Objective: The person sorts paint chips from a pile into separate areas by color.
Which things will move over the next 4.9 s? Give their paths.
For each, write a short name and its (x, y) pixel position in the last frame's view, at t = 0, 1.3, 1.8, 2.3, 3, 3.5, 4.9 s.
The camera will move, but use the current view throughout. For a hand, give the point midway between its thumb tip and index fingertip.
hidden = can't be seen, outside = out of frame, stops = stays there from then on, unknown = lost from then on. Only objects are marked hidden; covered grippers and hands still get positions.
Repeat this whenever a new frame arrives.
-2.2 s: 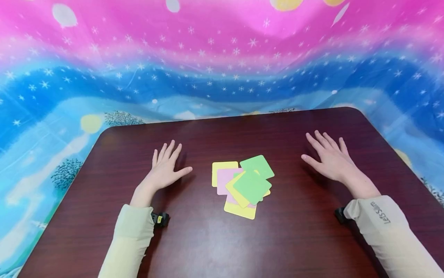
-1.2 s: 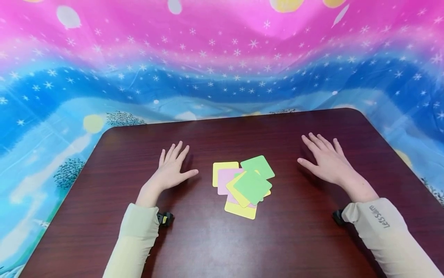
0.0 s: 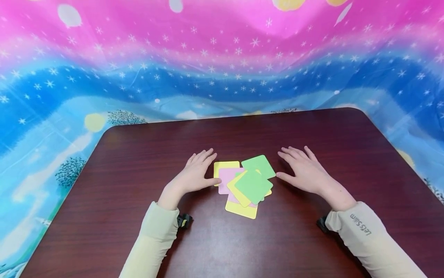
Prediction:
green paint chip: (253, 186) (253, 186) (252, 185) (252, 185) (243, 168) (235, 159) (222, 145)
left hand: (221, 167) (244, 182) (251, 181) (252, 182) (242, 170) (233, 161) (221, 146)
right hand: (281, 164) (264, 187) (261, 190) (261, 191) (252, 171) (242, 162) (228, 147)

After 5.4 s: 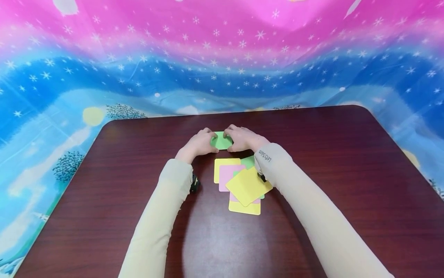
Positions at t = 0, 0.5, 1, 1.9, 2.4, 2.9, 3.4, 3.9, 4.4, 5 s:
yellow paint chip: (251, 185) (251, 185) (251, 185) (250, 185) (252, 185) (252, 183) (252, 167) (251, 152) (249, 142) (249, 139)
left hand: (220, 144) (220, 144) (225, 151) (240, 177) (245, 189) (245, 187) (246, 168) (247, 155) (245, 146) (246, 143)
right hand: (227, 143) (230, 144) (241, 153) (256, 179) (261, 183) (261, 185) (261, 170) (258, 155) (256, 145) (255, 141)

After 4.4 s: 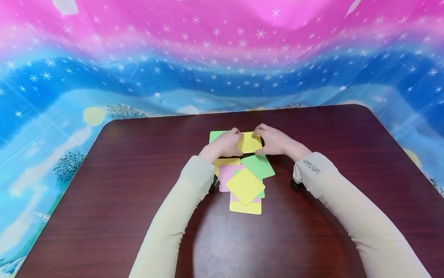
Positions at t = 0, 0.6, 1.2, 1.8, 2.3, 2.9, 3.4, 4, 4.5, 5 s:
yellow paint chip: (245, 186) (245, 186) (245, 186) (245, 186) (245, 186) (248, 189) (247, 188) (248, 170) (250, 151) (251, 142)
left hand: (246, 145) (247, 142) (247, 143) (240, 152) (239, 163) (238, 177) (238, 183) (242, 172) (244, 152) (245, 145)
right hand: (256, 145) (256, 141) (257, 141) (260, 153) (259, 166) (254, 183) (253, 184) (255, 170) (256, 152) (257, 143)

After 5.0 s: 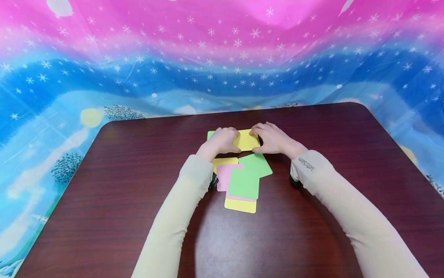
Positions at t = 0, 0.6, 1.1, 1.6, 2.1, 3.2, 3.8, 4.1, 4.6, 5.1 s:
green paint chip: (244, 184) (244, 184) (244, 184) (244, 184) (245, 183) (233, 166) (223, 151) (221, 146) (219, 141) (218, 140)
left hand: (242, 144) (244, 143) (241, 148) (240, 163) (238, 183) (226, 168) (218, 151) (217, 146) stops
right hand: (254, 142) (254, 141) (253, 146) (253, 162) (254, 183) (241, 168) (231, 154) (229, 149) (226, 144) (225, 144)

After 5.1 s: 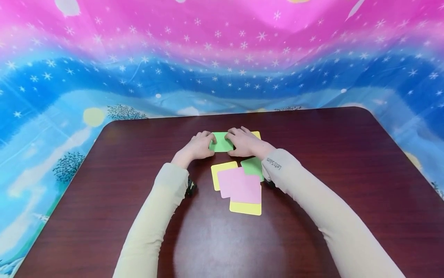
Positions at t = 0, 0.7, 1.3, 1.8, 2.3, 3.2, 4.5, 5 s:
pink paint chip: (246, 188) (246, 188) (248, 190) (250, 190) (250, 191) (267, 166) (282, 139) (281, 140)
left hand: (217, 147) (229, 166) (240, 185) (240, 188) (241, 190) (258, 167) (275, 143) (277, 141)
right hand: (228, 146) (241, 161) (252, 180) (254, 190) (255, 190) (271, 166) (286, 140) (285, 142)

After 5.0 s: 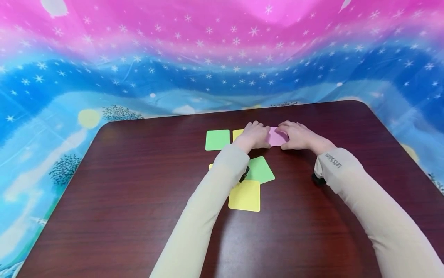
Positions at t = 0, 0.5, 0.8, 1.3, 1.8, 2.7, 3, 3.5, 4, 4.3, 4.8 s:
yellow paint chip: (245, 195) (245, 195) (245, 195) (245, 195) (245, 195) (244, 201) (243, 196) (245, 171) (245, 150) (246, 143) (247, 138)
left hand: (273, 138) (263, 139) (255, 141) (249, 152) (242, 175) (237, 198) (237, 194) (240, 171) (241, 151) (242, 144) (244, 141)
right hand: (282, 138) (276, 142) (270, 148) (262, 162) (256, 184) (253, 197) (253, 191) (253, 170) (253, 151) (253, 143) (254, 139)

